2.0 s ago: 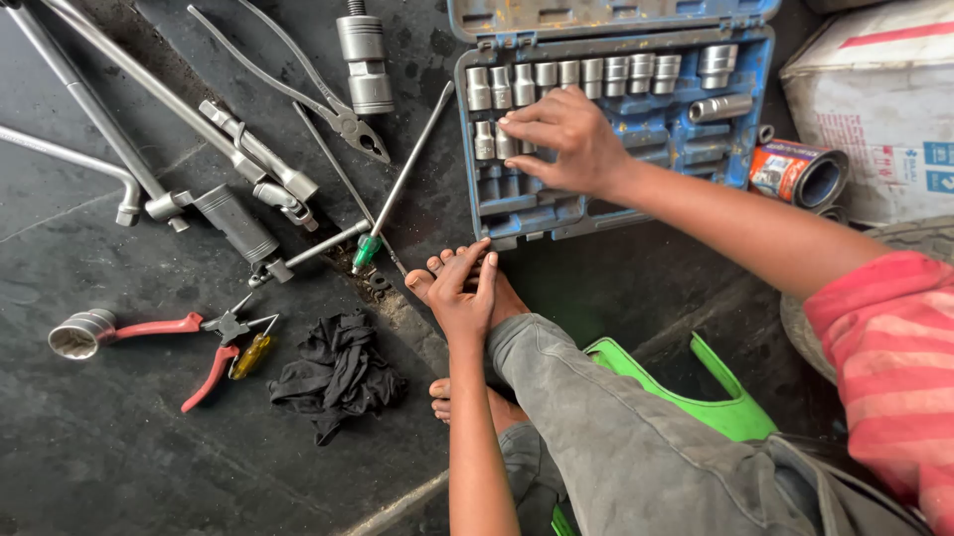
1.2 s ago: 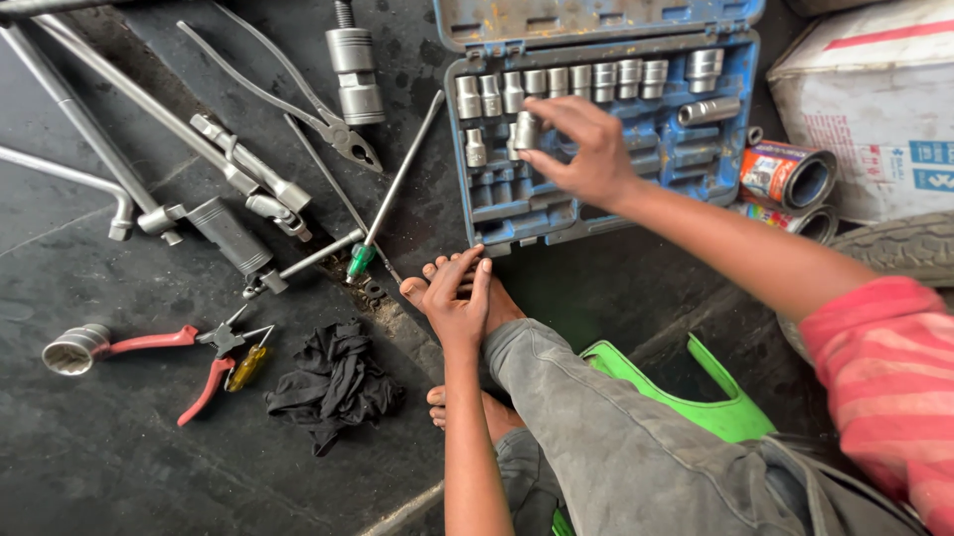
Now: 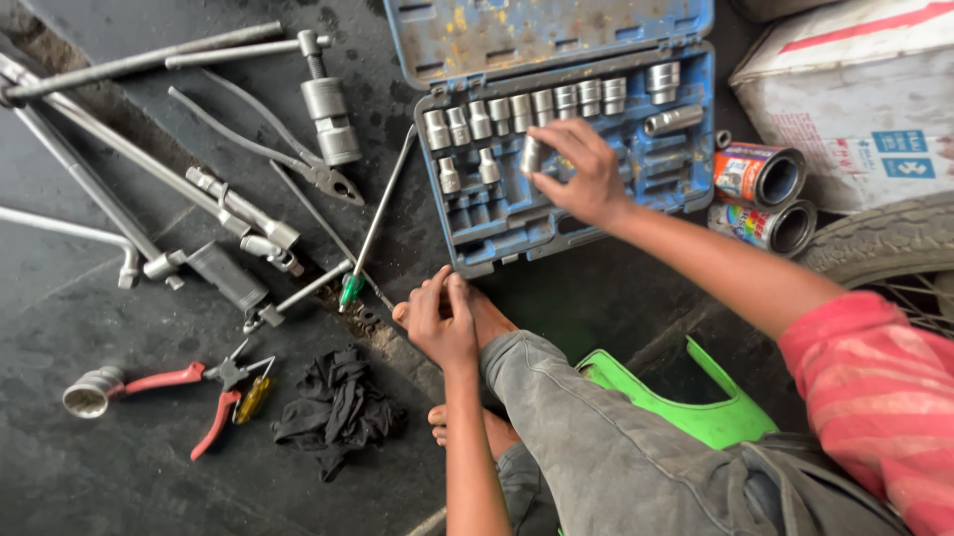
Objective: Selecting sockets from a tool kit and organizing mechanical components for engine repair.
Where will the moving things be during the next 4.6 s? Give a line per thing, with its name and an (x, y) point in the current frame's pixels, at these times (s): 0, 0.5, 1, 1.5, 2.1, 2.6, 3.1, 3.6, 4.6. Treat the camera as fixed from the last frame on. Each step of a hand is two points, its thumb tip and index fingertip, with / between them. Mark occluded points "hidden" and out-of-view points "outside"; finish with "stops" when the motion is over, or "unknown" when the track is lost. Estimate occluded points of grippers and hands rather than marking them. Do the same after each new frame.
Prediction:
medium chrome socket: (531, 153) (543, 144) (504, 87) (478, 117) (469, 114) (480, 117) stops
small chrome socket: (480, 119) (455, 162) (430, 208) (418, 281) (423, 280) (445, 269) (494, 265) (549, 248) (435, 141)
left hand: (453, 277)/(446, 269) (468, 137)/(479, 88) (437, 220)/(412, 182) (426, 288)/(402, 268) (430, 290)/(406, 267) (455, 280)/(420, 250) (495, 287)/(471, 246) (477, 295)/(456, 263) outside
right hand: (531, 172)/(532, 130) (533, 173)/(540, 124) (495, 131)/(500, 70) (483, 149)/(480, 104) (482, 145)/(477, 96) (477, 283)/(449, 225) (509, 289)/(490, 261) (554, 262)/(542, 232) (443, 166)/(438, 124)

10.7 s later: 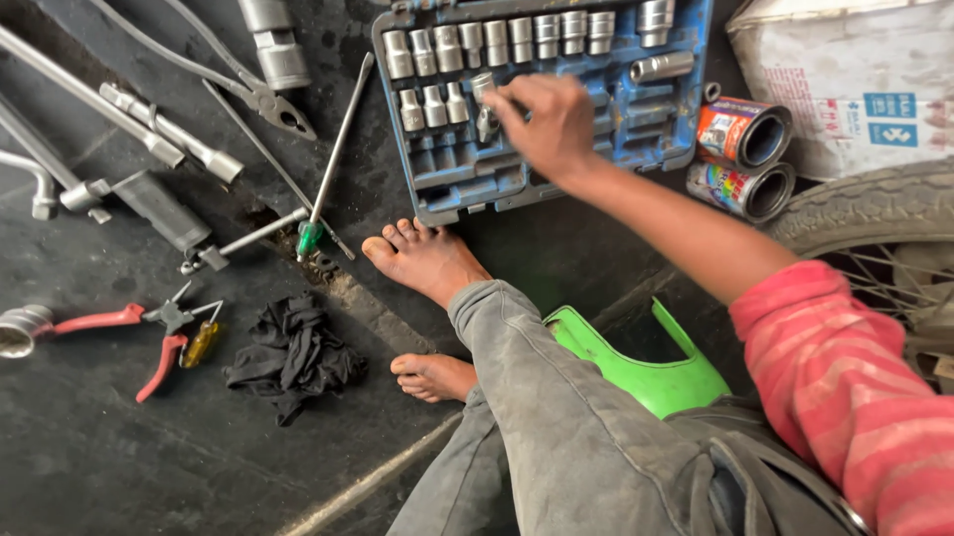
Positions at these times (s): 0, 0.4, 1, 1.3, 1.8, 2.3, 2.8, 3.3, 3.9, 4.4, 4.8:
chrome universal joint: (484, 104) (471, 118) (481, 109) (476, 104) (478, 95) (477, 91) (509, 128) stops
short chrome extension bar: (176, 134) (176, 134) (176, 134) (176, 134) (176, 134) (176, 134) (180, 145) (381, 187) (605, 135) (613, 132) (623, 138)
right hand: (484, 104)/(501, 96) (457, 113)/(468, 94) (467, 97)/(480, 88) (485, 124)/(478, 80) (471, 136)/(466, 107) (469, 128)/(464, 104) (485, 205)/(488, 181) (382, 216)/(362, 176) (611, 144)/(610, 103) (641, 142)/(654, 105) (653, 152)/(660, 122)

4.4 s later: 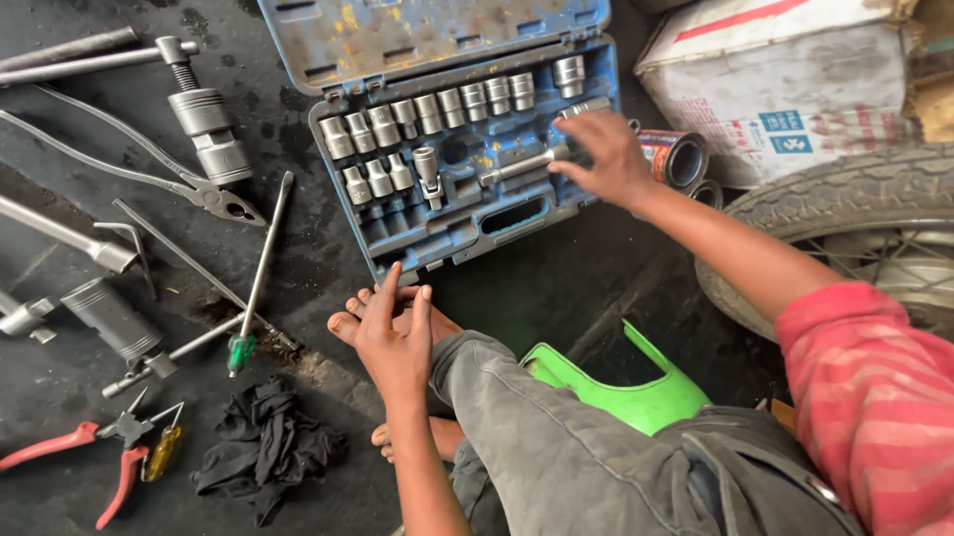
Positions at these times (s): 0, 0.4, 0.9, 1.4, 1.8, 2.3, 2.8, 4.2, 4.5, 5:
short chrome extension bar: (525, 165) (536, 168) (541, 173) (508, 194) (487, 222) (481, 214) (481, 143) (594, 156) (534, 222) (548, 189)
left hand: (425, 289)/(396, 265) (413, 287)/(385, 263) (430, 289)/(409, 269) (436, 284)/(410, 263) (440, 283)/(416, 257) (444, 265)/(433, 237) (441, 271)/(430, 241) (428, 268)/(412, 239) (470, 273)/(453, 237) (459, 273)/(443, 243)
right hand: (552, 170)/(555, 137) (566, 176)/(566, 150) (574, 185)/(575, 155) (539, 200)/(541, 170) (518, 227)/(520, 204) (510, 219)/(506, 198) (508, 151)/(505, 128) (611, 167)/(613, 152) (558, 221)/(557, 202) (565, 196)/(566, 181)

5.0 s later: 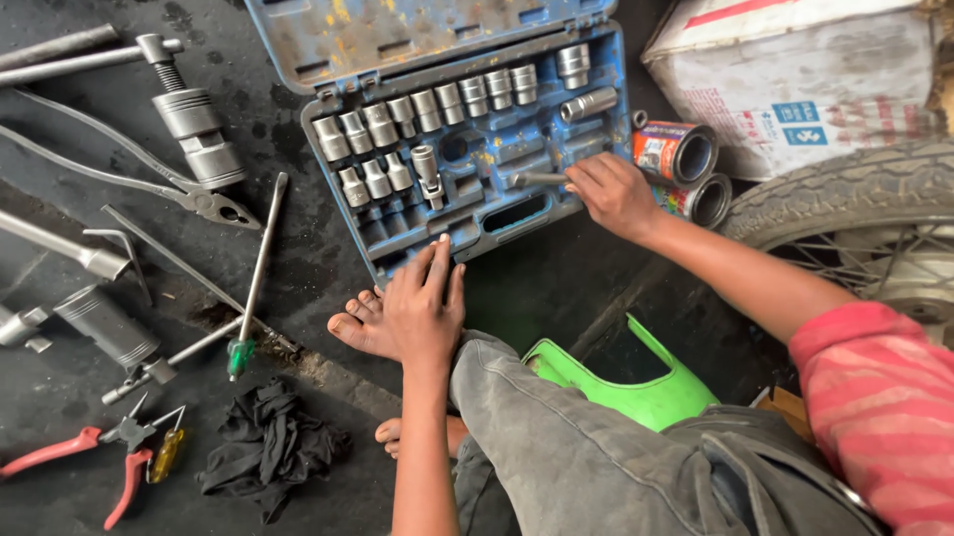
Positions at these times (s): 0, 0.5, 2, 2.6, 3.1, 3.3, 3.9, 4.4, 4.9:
short chrome extension bar: (552, 179) (544, 177) (542, 191) (538, 268) (442, 282) (432, 283) (353, 297) (292, 353) (288, 356)
large chrome socket: (639, 119) (639, 119) (639, 119) (639, 119) (635, 111) (639, 117) (576, 139) (506, 199) (397, 187)
left hand: (459, 267)/(442, 237) (455, 266)/(441, 235) (470, 257)/(460, 226) (509, 265)/(527, 224) (436, 295)/(434, 271) (427, 294)/(422, 282) (357, 303)/(350, 295) (306, 345)/(299, 356) (306, 347)/(308, 364)
right hand: (570, 184)/(572, 169) (556, 185)/(542, 168) (576, 206)/(578, 181) (576, 276)/(568, 242) (631, 127)/(627, 99) (636, 133)/(631, 98) (589, 140)/(590, 126) (511, 198)/(485, 173) (389, 196)/(382, 163)

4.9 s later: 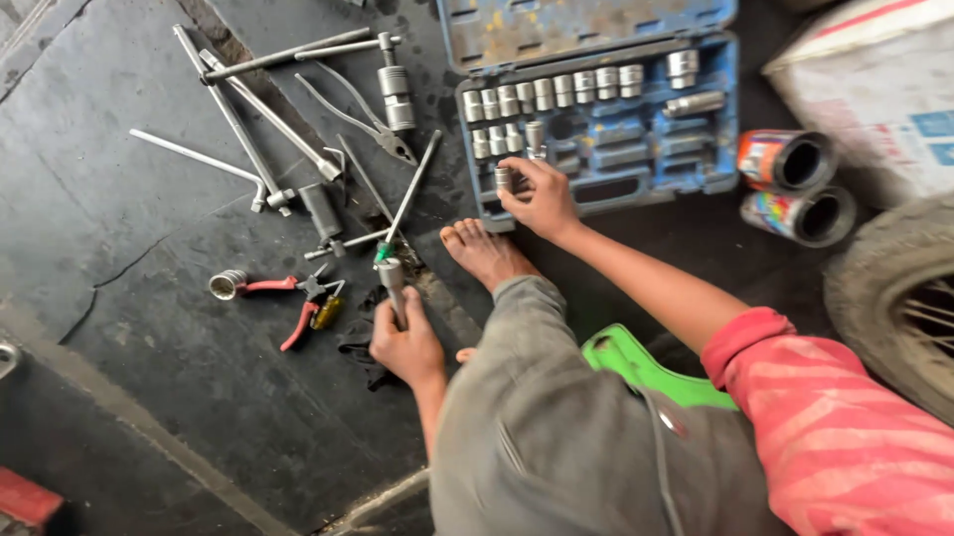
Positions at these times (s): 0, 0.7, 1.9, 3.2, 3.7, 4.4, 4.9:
short chrome extension bar: (395, 293) (424, 295) (434, 300) (438, 304) (442, 308) (439, 302) (439, 299)
large chrome socket: (504, 180) (464, 194) (483, 205) (522, 202) (619, 152) (665, 73) (659, 71)
left hand: (409, 290)/(408, 305) (431, 288)/(433, 298) (441, 294)/(444, 305) (449, 298)/(451, 311) (453, 302)/(450, 313) (450, 296)/(450, 306) (450, 293)/(449, 305)
right hand: (502, 191)/(501, 163) (477, 216)/(479, 176) (509, 223)/(494, 190) (538, 224)/(538, 191) (624, 174)/(642, 148) (675, 104)/(687, 51) (676, 91)/(683, 65)

